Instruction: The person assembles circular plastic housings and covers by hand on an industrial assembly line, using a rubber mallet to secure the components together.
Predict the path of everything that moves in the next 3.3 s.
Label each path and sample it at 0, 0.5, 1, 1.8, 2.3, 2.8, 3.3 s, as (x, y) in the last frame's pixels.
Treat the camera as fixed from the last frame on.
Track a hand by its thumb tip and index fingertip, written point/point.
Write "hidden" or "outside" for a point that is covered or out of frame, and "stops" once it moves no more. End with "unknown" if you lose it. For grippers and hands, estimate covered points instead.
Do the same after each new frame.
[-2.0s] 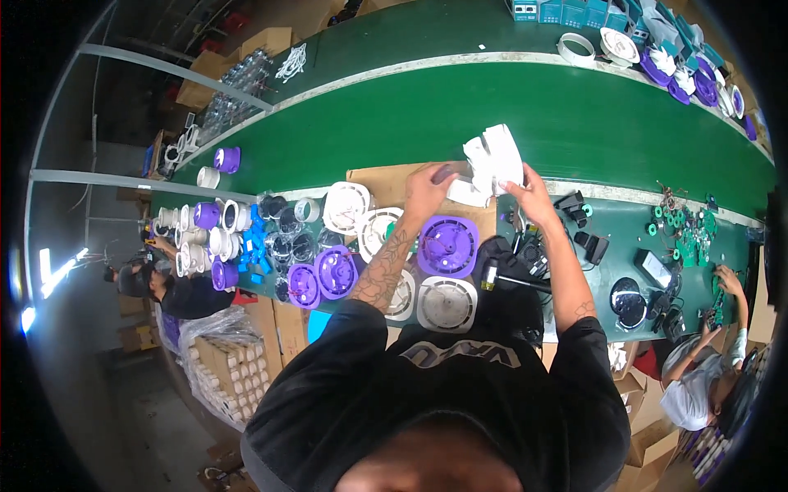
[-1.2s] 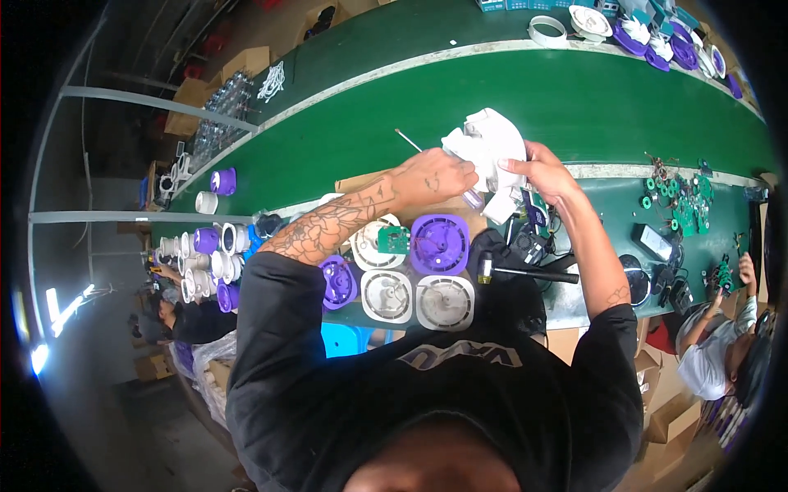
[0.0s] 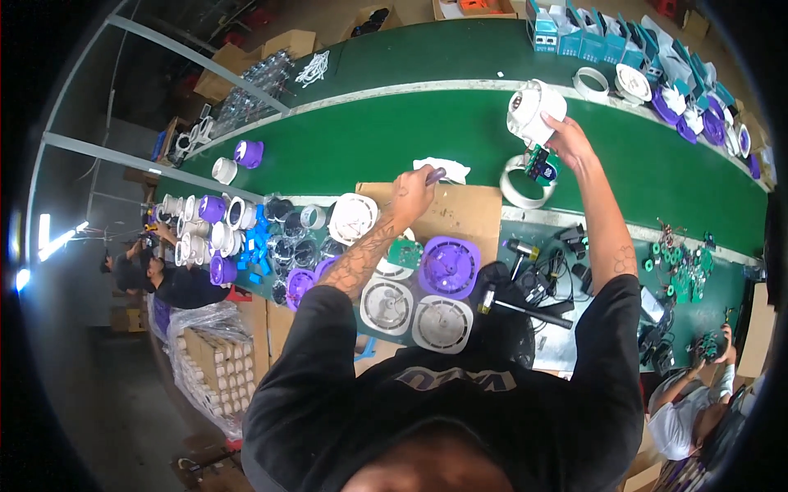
white plastic fan housing: (536, 112) (613, 141) (609, 150) stops
white bladed fan impeller: (443, 170) (469, 140) (477, 159) stops
purple-handled screwdriver: (435, 176) (466, 153) (419, 211) (385, 255) (442, 204) (467, 219) (469, 221)
purple plastic fan housing: (448, 267) (448, 267) (448, 267) (462, 234) (463, 228) (455, 229) (449, 229)
black-handled rubber mallet: (513, 309) (513, 309) (513, 309) (513, 309) (513, 307) (517, 287) (511, 225)
green circuit board: (404, 253) (405, 253) (406, 253) (422, 207) (429, 205) (436, 204) (436, 204)
left hand: (435, 179)/(434, 176) (458, 157)/(457, 154) (427, 216)/(427, 219) (397, 259)/(401, 257) (454, 209)/(452, 201) (484, 218)/(470, 226) (482, 214)/(474, 226)
right hand: (543, 113)/(538, 110) (596, 150)/(608, 145) (566, 183)/(573, 164) (483, 235)/(493, 228) (536, 324)/(547, 311) (526, 331)/(540, 338) (517, 270)/(528, 279)

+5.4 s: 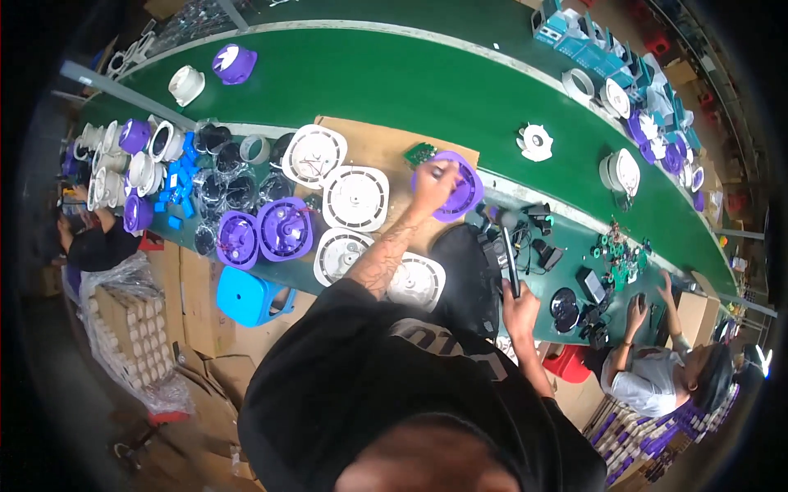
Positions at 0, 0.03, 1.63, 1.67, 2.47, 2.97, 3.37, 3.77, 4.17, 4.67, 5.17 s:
purple-handled screwdriver: (436, 172) (430, 168) (425, 190) (426, 186) (415, 99) (329, 193) (383, 173) (376, 173) (387, 198) stops
purple plastic fan housing: (448, 186) (455, 185) (546, 143) (552, 142) (530, 80) (552, 108) stops
black-handled rubber mallet: (508, 252) (509, 259) (473, 269) stops
white bladed fan impeller: hidden hidden (476, 186) (478, 182) (453, 97) (465, 110) stops
white plastic fan housing: (356, 198) (356, 198) (356, 198) (356, 198) (356, 198) (358, 196) (415, 174) (435, 178) (446, 181) (451, 195) (453, 192)
green circuit board: (420, 154) (420, 154) (541, 133) (541, 133) hidden hidden hidden hidden hidden hidden hidden
left hand: (455, 168)/(455, 178) (448, 163)/(449, 176) (434, 192)/(440, 182) (435, 189)/(441, 179) (414, 110)/(414, 109) (336, 207)/(334, 204) (392, 187)/(390, 187) (393, 189)/(391, 184) (388, 206)/(388, 192) (386, 210)/(383, 196) (383, 210)/(377, 197)
right hand: (504, 279)/(512, 288) (506, 289)/(514, 297) (528, 136)/(528, 148) (532, 133)/(531, 146) (500, 110)/(517, 89) (371, 193)/(379, 187) (421, 191)/(438, 171) (432, 191)/(444, 182) (456, 178)/(452, 183) (481, 194)/(474, 197) (394, 221)/(395, 187)

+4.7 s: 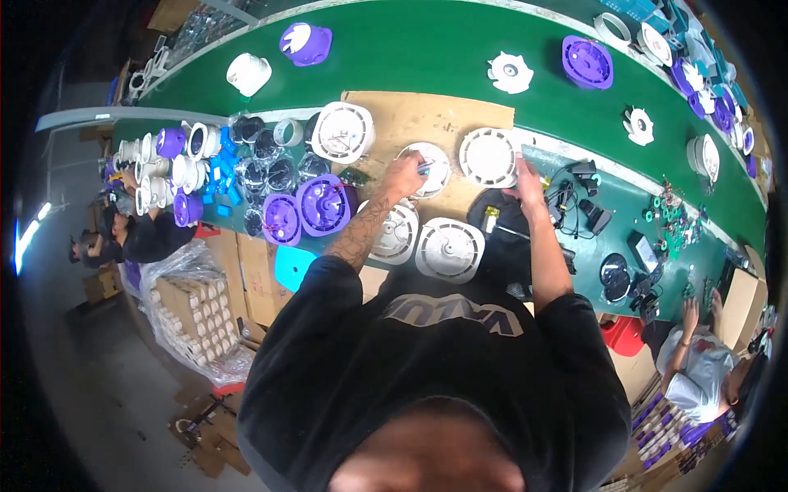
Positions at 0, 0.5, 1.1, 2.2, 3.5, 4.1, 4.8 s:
purple-handled screwdriver: (422, 169) (419, 165) (422, 169) (455, 127) (485, 140) (485, 150) (484, 148)
small wired fan motor: hidden hidden hidden (537, 161) (523, 153) (518, 172) (508, 165)
left hand: (425, 177)/(420, 162) (421, 177)/(415, 164) (428, 179)/(417, 163) (465, 136)/(462, 141) (485, 151)/(483, 135) (490, 161)/(483, 142) (488, 159)/(485, 142)
right hand: (519, 154)/(514, 157) (433, 188)/(429, 153) (424, 183)/(423, 154) (527, 174)/(535, 164) (510, 155)/(523, 165) (512, 184)/(516, 167) (505, 175)/(509, 160)

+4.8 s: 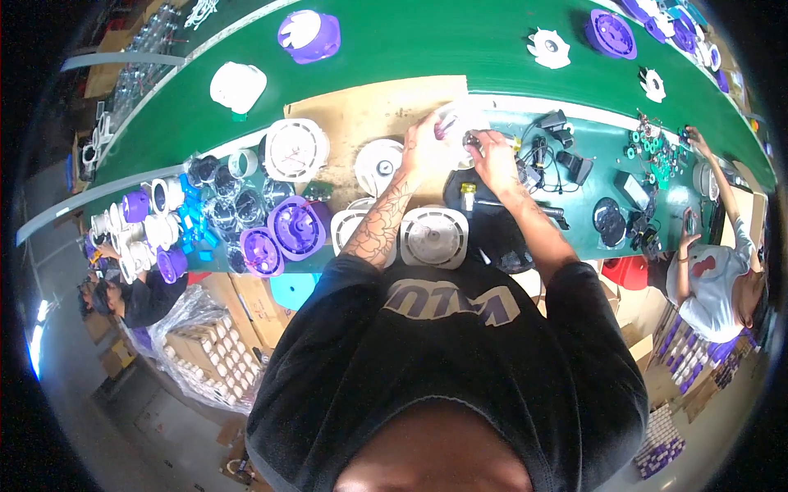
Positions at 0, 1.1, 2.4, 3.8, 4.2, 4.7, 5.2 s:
purple-handled screwdriver: (443, 127) (351, 148) (295, 169) (318, 226) (354, 227) (352, 217) (352, 204)
white plastic fan housing: (461, 133) (443, 131) (582, 54) stops
round white fan rotor: (383, 166) (385, 169) (516, 34) stops
white plastic fan housing: (362, 236) (362, 236) (362, 236) (360, 217) (358, 176) (390, 151) (426, 141)
round white fan rotor: hidden hidden hidden (347, 267) (365, 233) (367, 233) (368, 226)
small wired fan motor: (472, 140) (444, 129) (532, 23) hidden hidden hidden hidden
left hand: (450, 137)/(443, 119) (355, 158)/(356, 156) (313, 170)/(319, 170) (332, 232)/(333, 215) (365, 232)/(365, 221) (365, 218)/(364, 214) (369, 206)/(367, 202)
right hand: (472, 149)/(472, 132) (444, 123)/(460, 100) (421, 133)/(422, 133) (389, 191)/(383, 188) (374, 171)/(369, 180) (393, 137)/(383, 146) (415, 132)/(399, 143)

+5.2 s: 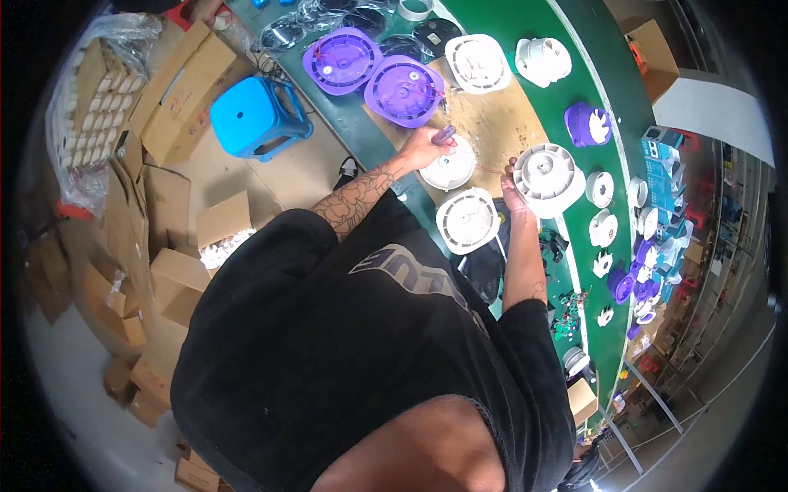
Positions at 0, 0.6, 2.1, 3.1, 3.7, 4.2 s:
purple-handled screwdriver: (443, 134) (467, 132) (448, 143) (514, 160) (511, 193) (515, 183)
white plastic fan housing: (548, 180) (539, 183) (531, 186) stops
round white fan rotor: (447, 162) (465, 158) (465, 157) (474, 158) stops
small wired fan motor: (442, 161) (442, 161) hidden (505, 235) stops
left hand: (454, 151)/(453, 147) (477, 149)/(477, 143) (451, 153)/(455, 138) (521, 172)/(520, 170) (512, 203)/(517, 202) (515, 197)/(524, 196)
right hand: (542, 166)/(527, 157) (529, 173)/(518, 166) (469, 159)/(468, 150) (539, 220)/(539, 213) (538, 209)/(531, 215) (541, 202)/(533, 207)

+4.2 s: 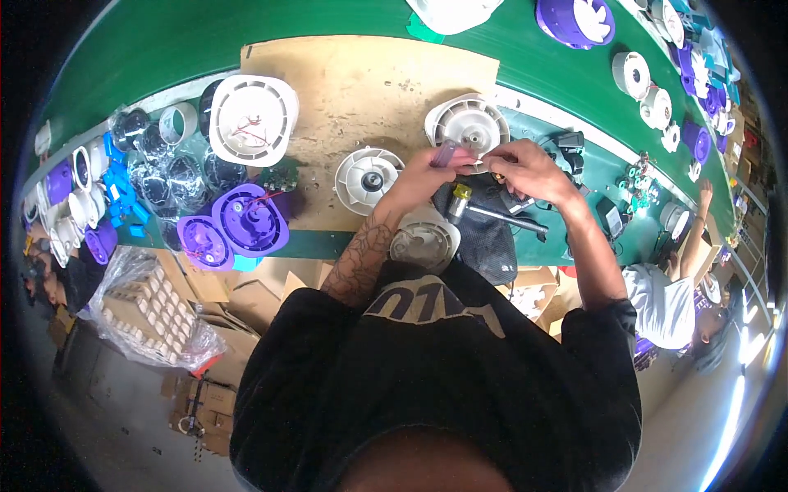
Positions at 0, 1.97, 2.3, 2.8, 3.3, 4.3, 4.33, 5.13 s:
purple-handled screwdriver: (445, 154) (459, 158) (467, 162) (458, 165) (466, 169) (448, 146) (447, 146) (462, 139)
small wired fan motor: (500, 167) (500, 161) (503, 161) (485, 161) (487, 172) (472, 136) (471, 136) (482, 150)
left hand: (454, 175)/(470, 155) (459, 162)/(467, 150) (462, 163)/(471, 146) (457, 165)/(464, 139) (460, 173)/(468, 144) (455, 157)/(459, 144) (454, 156)/(459, 144) (471, 150)/(474, 136)
right hand: (489, 162)/(489, 167) (488, 167)/(492, 140) (500, 165)/(494, 134) (494, 174)/(484, 142) (490, 180)/(483, 159) (490, 160)/(474, 149) (488, 159)/(474, 148) (492, 158)/(489, 144)

